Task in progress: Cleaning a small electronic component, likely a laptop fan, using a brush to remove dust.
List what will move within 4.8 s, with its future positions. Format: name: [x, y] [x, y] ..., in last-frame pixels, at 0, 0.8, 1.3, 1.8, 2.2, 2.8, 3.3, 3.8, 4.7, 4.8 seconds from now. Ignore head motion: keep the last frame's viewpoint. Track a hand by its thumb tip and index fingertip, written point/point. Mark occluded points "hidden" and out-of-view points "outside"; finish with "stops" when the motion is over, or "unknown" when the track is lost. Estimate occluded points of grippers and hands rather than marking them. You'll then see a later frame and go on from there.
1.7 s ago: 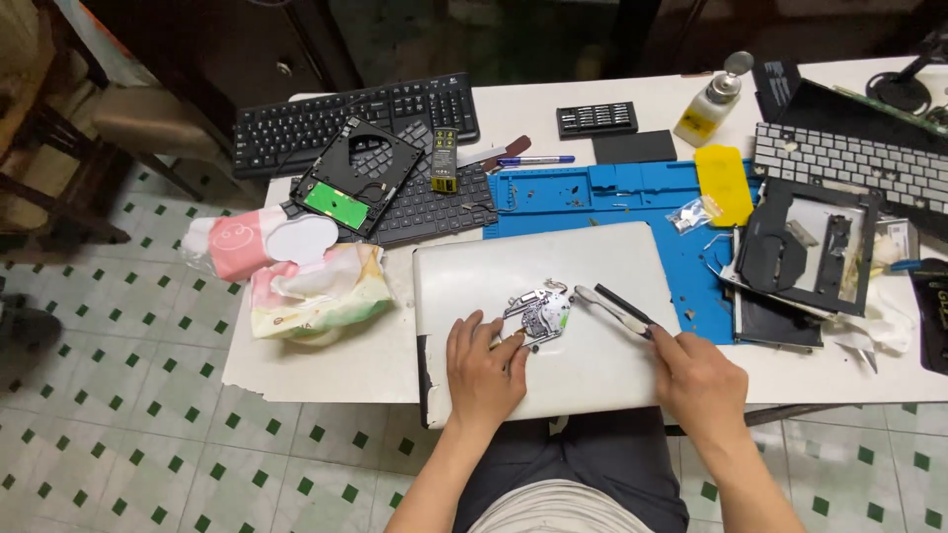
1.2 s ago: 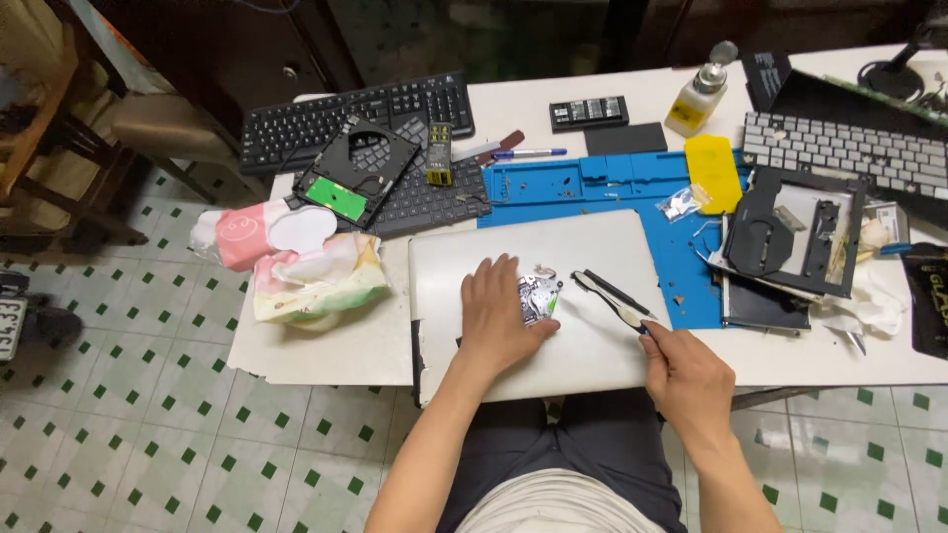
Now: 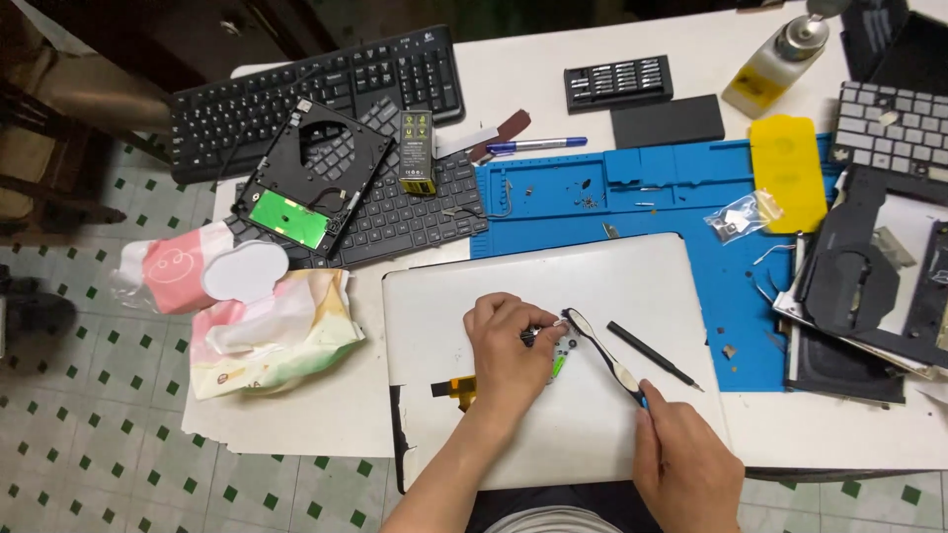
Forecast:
metal optical drive mechanism: [554, 352] [547, 349] [543, 341] [547, 351] [546, 360] [517, 370] [515, 373] [510, 373] [512, 372] [529, 373]
blue and white toothbrush: [616, 367] [609, 383] [669, 359] [631, 355] [627, 341] [587, 410] [586, 410] [570, 388] [613, 389] [665, 370]
left hand: [563, 327]/[554, 327] [548, 328]/[549, 330] [574, 339]/[529, 303] [548, 339]/[553, 336] [540, 346]/[551, 342] [528, 409]/[508, 338] [528, 412]/[505, 338] [507, 410]/[483, 349] [522, 428]/[497, 337] [537, 426]/[520, 335]
right hand: [648, 414]/[645, 381] [644, 426]/[641, 396] [696, 408]/[697, 378] [693, 383]/[668, 358] [697, 368]/[665, 340] [660, 458]/[621, 413] [656, 465]/[617, 416] [650, 422]/[604, 384] [718, 438]/[646, 382] [714, 405]/[695, 378]

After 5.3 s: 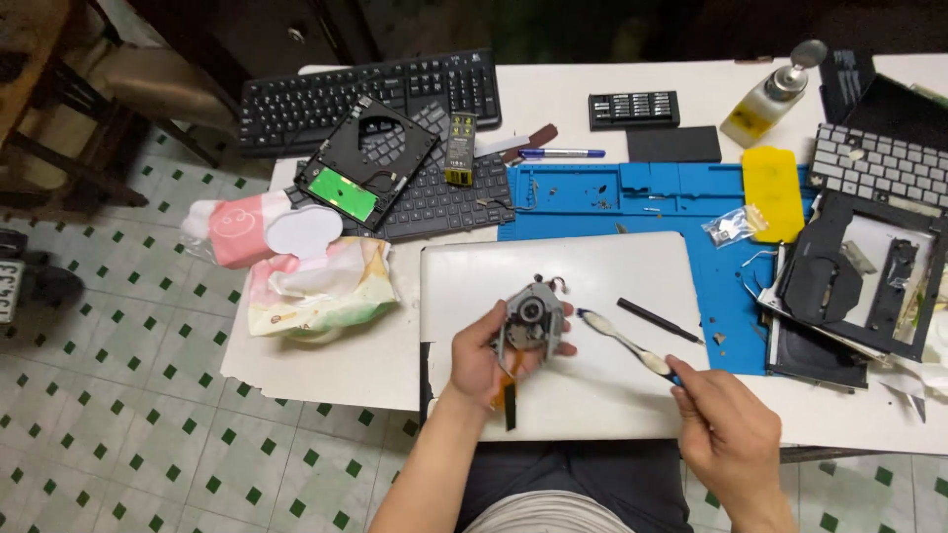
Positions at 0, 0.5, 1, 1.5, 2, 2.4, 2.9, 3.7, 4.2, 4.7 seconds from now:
metal optical drive mechanism: [530, 329] [544, 361] [546, 374] [549, 370] [547, 369] [546, 371] [557, 386] [547, 381] stops
blue and white toothbrush: [643, 354] [620, 355] [654, 372] [645, 388] [613, 416] [653, 396] [642, 395] [662, 393] [665, 390] [656, 386]
left hand: [504, 302]/[556, 288] [511, 320]/[578, 317] [515, 333]/[587, 341] [519, 326]/[586, 333] [515, 329]/[582, 332] [516, 330]/[582, 334] [530, 340]/[594, 353] [520, 335]/[584, 347] [513, 334]/[575, 340] [522, 340]/[581, 345]
right hand: [679, 387]/[672, 361] [691, 387]/[651, 360] [740, 395]/[692, 370] [713, 401]/[683, 382] [696, 422]/[647, 401] [740, 406]/[689, 384] [718, 402]/[674, 378] [745, 408]/[694, 381] [753, 411]/[698, 380] [753, 406]/[690, 377]

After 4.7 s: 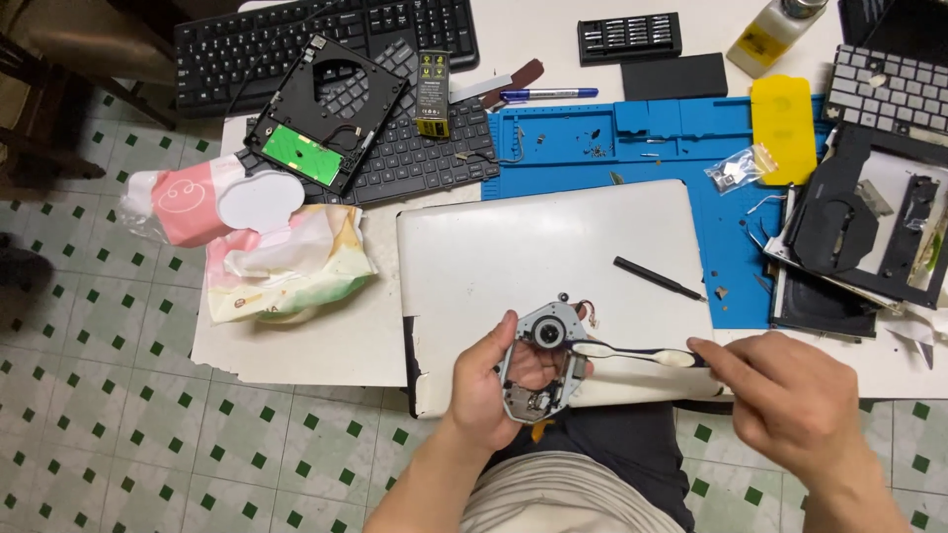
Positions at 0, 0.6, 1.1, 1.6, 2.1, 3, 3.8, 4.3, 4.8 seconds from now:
metal optical drive mechanism: [542, 360] [544, 349] [550, 349] [545, 348] [555, 358] [562, 366] [559, 370] [550, 378] [552, 382]
blue and white toothbrush: [659, 355] [639, 379] [614, 384] [651, 364] [634, 367] [648, 335] [604, 410] [637, 429] [676, 368]
left hand: [511, 315]/[577, 315] [509, 309]/[575, 311] [514, 307]/[582, 306] [511, 306]/[574, 299] [524, 314]/[588, 314] [515, 314]/[603, 326] [499, 309]/[601, 322] [494, 319]/[591, 329] [509, 323]/[593, 338]
right hand: [764, 372]/[697, 345] [726, 376]/[671, 360] [710, 395]/[646, 368] [730, 375]/[685, 354] [703, 385]/[665, 355] [717, 360]/[683, 332] [672, 424]/[639, 401] [736, 439]/[674, 417] [745, 396]/[708, 362]

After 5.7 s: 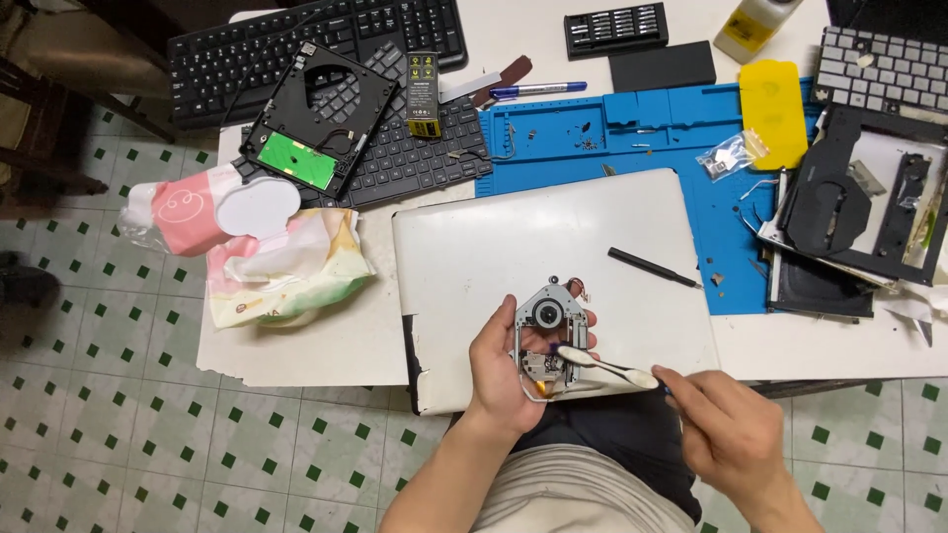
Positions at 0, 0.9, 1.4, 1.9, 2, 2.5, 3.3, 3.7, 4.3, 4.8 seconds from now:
metal optical drive mechanism: [550, 341] [563, 325] [579, 336] [543, 328] [536, 325] [545, 325] [551, 323] [545, 320] [535, 319] [520, 315]
blue and white toothbrush: [628, 375] [594, 367] [672, 320] [635, 358] [638, 361] [615, 303] [611, 282] [622, 287] [664, 271] [612, 377]
left hand: [512, 300]/[577, 292] [523, 301]/[558, 275] [495, 312]/[545, 276] [484, 308]/[536, 276] [509, 322]/[524, 276] [506, 320]/[532, 276] [497, 312]/[538, 283] [489, 310]/[528, 275] [484, 308]/[520, 279] [471, 311]/[500, 278]
right hand: [685, 390]/[659, 371] [566, 401]/[591, 355] [625, 369]/[619, 369] [668, 389]/[667, 371] [675, 390]/[675, 377] [600, 335]/[601, 341] [588, 338]/[579, 319] [584, 327]/[590, 326] [642, 317]/[622, 311] [658, 393]/[647, 374]

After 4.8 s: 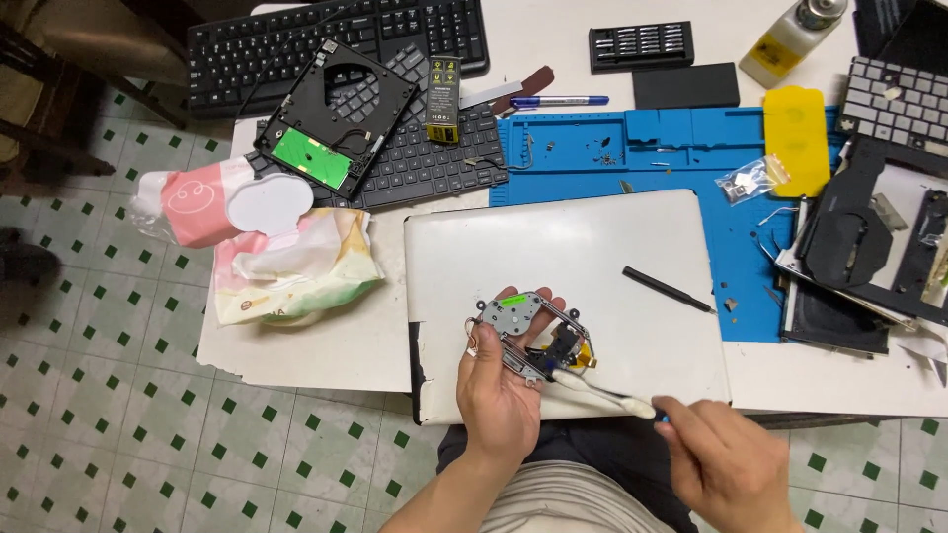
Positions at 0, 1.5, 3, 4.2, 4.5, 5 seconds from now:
metal optical drive mechanism: [533, 333] [559, 336] [563, 340] [579, 355] [584, 357] [587, 350]
blue and white toothbrush: [622, 401] [613, 403] [643, 391] [633, 396] [643, 402] [646, 385]
left hand: [483, 327]/[514, 293] [510, 325]/[540, 315] [521, 321]/[547, 329] [524, 327]/[579, 322] [536, 328]/[581, 324] [539, 331]/[548, 331]
right hand: [670, 421]/[659, 401] [662, 420]/[649, 402] [691, 408]/[680, 395] [685, 415]/[680, 401] [702, 414]/[692, 401] [702, 399]/[696, 385]

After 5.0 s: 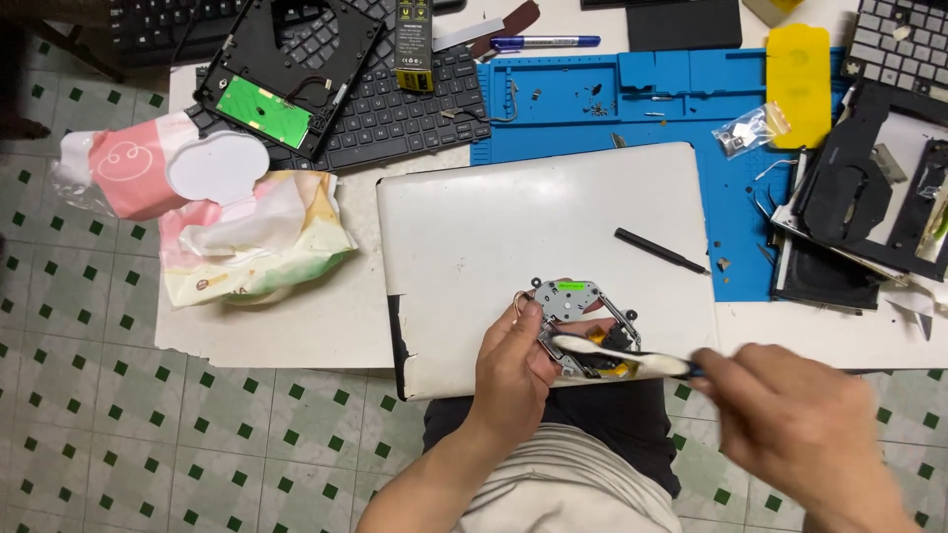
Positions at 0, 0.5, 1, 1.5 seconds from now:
metal optical drive mechanism: [584, 324] [562, 305] [570, 306] [572, 305]
blue and white toothbrush: [646, 360] [624, 367] [653, 379] [660, 382]
right hand: [706, 374]/[698, 359] [678, 389]/[669, 375] [706, 398]/[699, 387] [703, 405]/[700, 395]

